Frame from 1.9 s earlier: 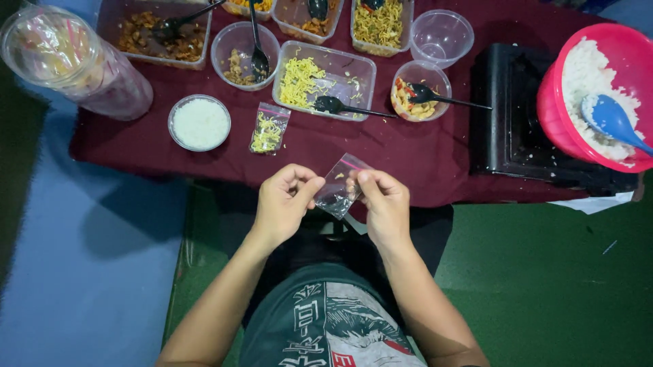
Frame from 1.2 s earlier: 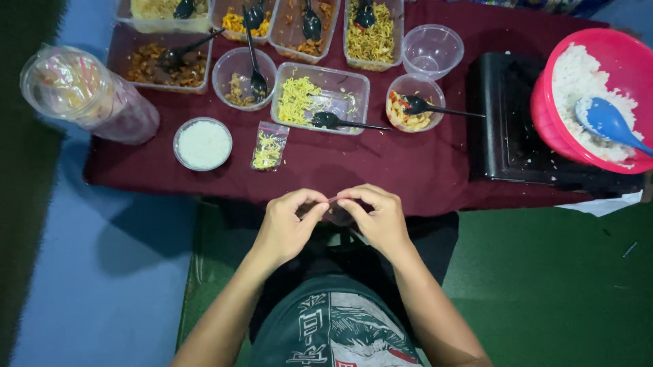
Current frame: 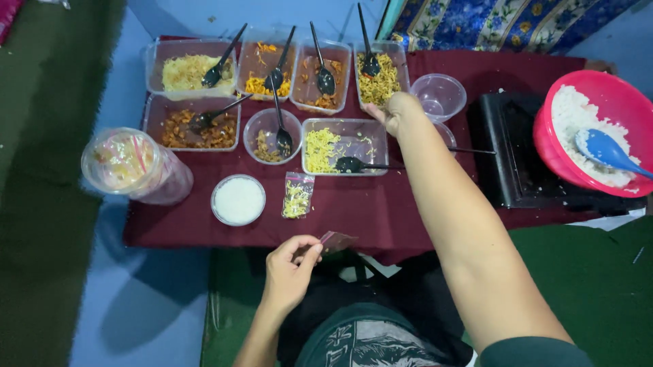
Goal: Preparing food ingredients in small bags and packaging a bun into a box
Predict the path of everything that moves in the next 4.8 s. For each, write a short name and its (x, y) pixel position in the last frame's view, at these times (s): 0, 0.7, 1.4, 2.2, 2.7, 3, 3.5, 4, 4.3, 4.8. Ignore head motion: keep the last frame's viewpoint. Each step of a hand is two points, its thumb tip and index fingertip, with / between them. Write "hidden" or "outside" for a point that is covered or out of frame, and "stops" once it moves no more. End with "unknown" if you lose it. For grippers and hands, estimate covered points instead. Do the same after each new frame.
small zip bag for fried noodles: (337, 243) (336, 246) (312, 238) (330, 223) (390, 231) (399, 231) (393, 239) (371, 227) (338, 211) (341, 212)
clear rectangular tub of fried noodles: (381, 76) (382, 54) (401, 219) (397, 211) stops
black plastic fork: (367, 51) (371, 21) (359, 224) (361, 218) (361, 218) (361, 218) (361, 218) (378, 221) (393, 215) (419, 205)
left hand: (317, 247)/(321, 246) (317, 249)/(319, 249) (301, 242)/(302, 239) (325, 242)/(321, 238) (404, 254)/(398, 252) (399, 250)/(396, 251) (379, 243)/(387, 236) (367, 237)/(367, 227) (337, 223)/(339, 215) (330, 213)/(333, 208)
right hand: (386, 110)/(384, 109) (392, 89)/(393, 86) (444, 219)/(432, 212) (445, 221)/(447, 210) (396, 251)/(400, 244) (403, 238)/(401, 239) (400, 237)/(394, 235) (380, 212)/(371, 204) (333, 235)/(334, 218) (402, 205)/(408, 198)

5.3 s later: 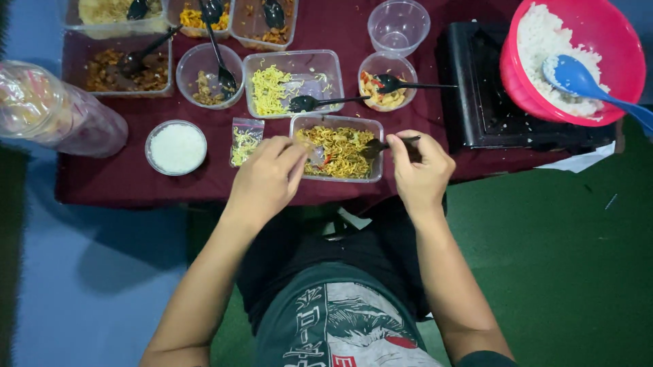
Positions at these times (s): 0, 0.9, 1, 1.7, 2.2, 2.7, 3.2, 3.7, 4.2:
small zip bag for fried noodles: (308, 152) (308, 157) (308, 154) (328, 158) (329, 158) (323, 157) (317, 159) (308, 158) (314, 154)
black plastic fork: (388, 144) (371, 148) (373, 146) (363, 131) (357, 139) (377, 127) (374, 142) (359, 155) (370, 144)
left hand: (304, 158)/(305, 153) (309, 160)/(307, 156) (310, 157)/(308, 153) (325, 154)/(323, 150) (326, 154)/(325, 152) (319, 157)/(319, 152) (315, 159)/(319, 159) (308, 159)/(313, 159) (312, 162)/(309, 162)
right hand: (391, 134)/(397, 131) (394, 141)/(388, 139) (398, 139)/(391, 137) (371, 126)/(368, 122) (362, 135)/(358, 134) (376, 121)/(374, 121) (389, 137)/(386, 133) (373, 152)/(371, 147) (395, 140)/(392, 135)

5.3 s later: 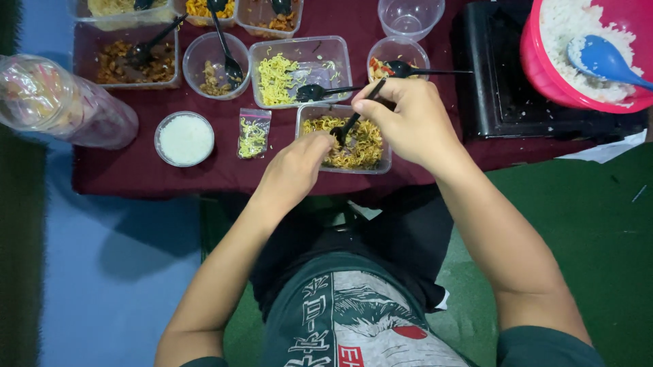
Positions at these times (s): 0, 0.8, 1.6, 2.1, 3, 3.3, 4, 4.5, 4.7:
small zip bag for fried noodles: (335, 146) (342, 140) (327, 136) (317, 140) (319, 138) (324, 137) (334, 133) (328, 140) (328, 138)
black plastic fork: (355, 116) (359, 122) (394, 122) (393, 120) (384, 131) (393, 126) (375, 117) (363, 124) (366, 120)
left hand: (327, 149)/(331, 144) (335, 139)/(340, 135) (324, 135)/(324, 137) (308, 140)/(310, 139) (321, 143)/(319, 141) (323, 143)/(321, 143) (328, 146)/(330, 142) stops
right hand: (359, 102)/(355, 100) (363, 120)/(358, 115) (408, 112)/(404, 113) (406, 120)/(400, 118) (405, 127)/(400, 122) (419, 122)/(414, 116) (393, 112)/(388, 111) (380, 120)/(375, 119) (384, 116)/(381, 115)

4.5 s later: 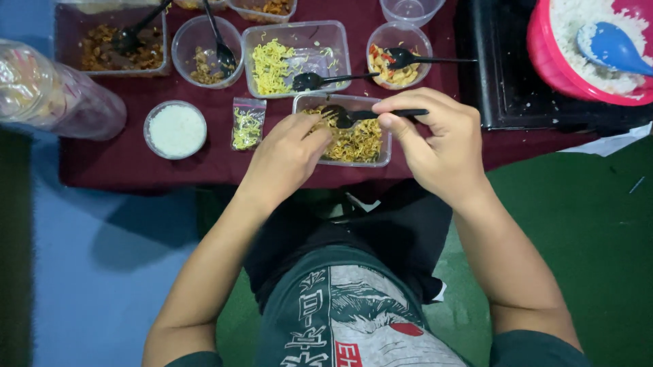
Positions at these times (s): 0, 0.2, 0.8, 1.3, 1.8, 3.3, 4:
black plastic fork: (363, 115) (366, 112) (387, 111) (364, 121) (363, 122) (388, 116) (356, 108)
right hand: (381, 112)/(376, 110) (386, 107)/(382, 106) (412, 102)/(403, 101) (382, 122)/(376, 120) (378, 122)/(374, 118) (417, 114)/(412, 107) (361, 103)/(360, 102)

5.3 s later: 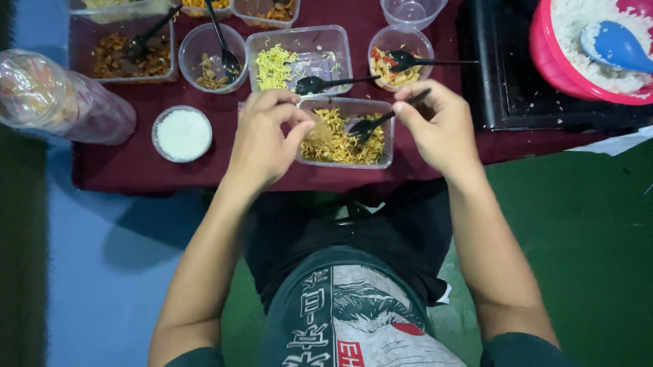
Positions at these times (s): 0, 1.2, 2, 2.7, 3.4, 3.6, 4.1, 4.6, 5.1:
small zip bag for fried noodles: (317, 131) (342, 195) (333, 200) (335, 201) (286, 144) (288, 130) stops
small zip bag of yellow shreds: (242, 110) (242, 110) (242, 110) (242, 110) (242, 110) (242, 110) (247, 120) (252, 129) (256, 133)
clear rectangular tub of fried noodles: (345, 133) (345, 133) (345, 133) (345, 133) (352, 132) (373, 130) (382, 129) (392, 124) (388, 121)
black plastic fork: (382, 119) (415, 118) stops
left hand: (312, 126)/(304, 126) (334, 197)/(334, 187) (323, 203)/(321, 200) (323, 200)/(325, 197) (277, 126)/(277, 121) (276, 121)/(263, 105) (274, 99)/(271, 92) (262, 145)/(247, 130) (267, 143)/(233, 114)
right hand: (400, 103)/(395, 94) (341, 194)/(341, 193) (324, 200)/(326, 199) (334, 197)/(334, 194) (391, 141)/(398, 135) (413, 135)/(419, 130) (427, 132)/(432, 125) (437, 127)/(440, 122) (337, 192)/(337, 186)

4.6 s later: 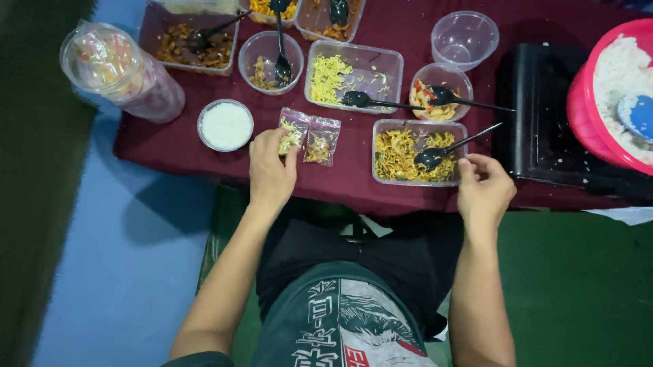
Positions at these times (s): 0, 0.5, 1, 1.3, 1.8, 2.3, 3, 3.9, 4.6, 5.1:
small zip bag for fried noodles: (321, 142) (321, 142) (321, 142) (328, 141) (326, 148) (322, 165) (237, 180) (202, 180) (4, 324) outside
small zip bag of yellow shreds: (292, 133) (293, 139) (305, 140) (314, 140) (316, 160) (295, 185) (200, 194) (163, 206) outside outside
round cup of white rice: (225, 124) (225, 124) (225, 124) (225, 124) (225, 124) (225, 124) (225, 124) (216, 128) outside outside
left hand: (295, 148)/(285, 133) (299, 148)/(274, 115) (326, 138)/(295, 116) (325, 137)/(312, 121) (329, 143)/(326, 131) (319, 163)/(310, 149) (229, 174)/(230, 169) (183, 179)/(189, 181) outside/(5, 338) outside
right hand: (463, 163)/(467, 159) (360, 207)/(361, 200) (340, 206)/(345, 179) (341, 203)/(355, 170) (347, 212)/(362, 178) (307, 204)/(336, 148) (252, 180)/(251, 161) (205, 154)/(207, 89) outside outside

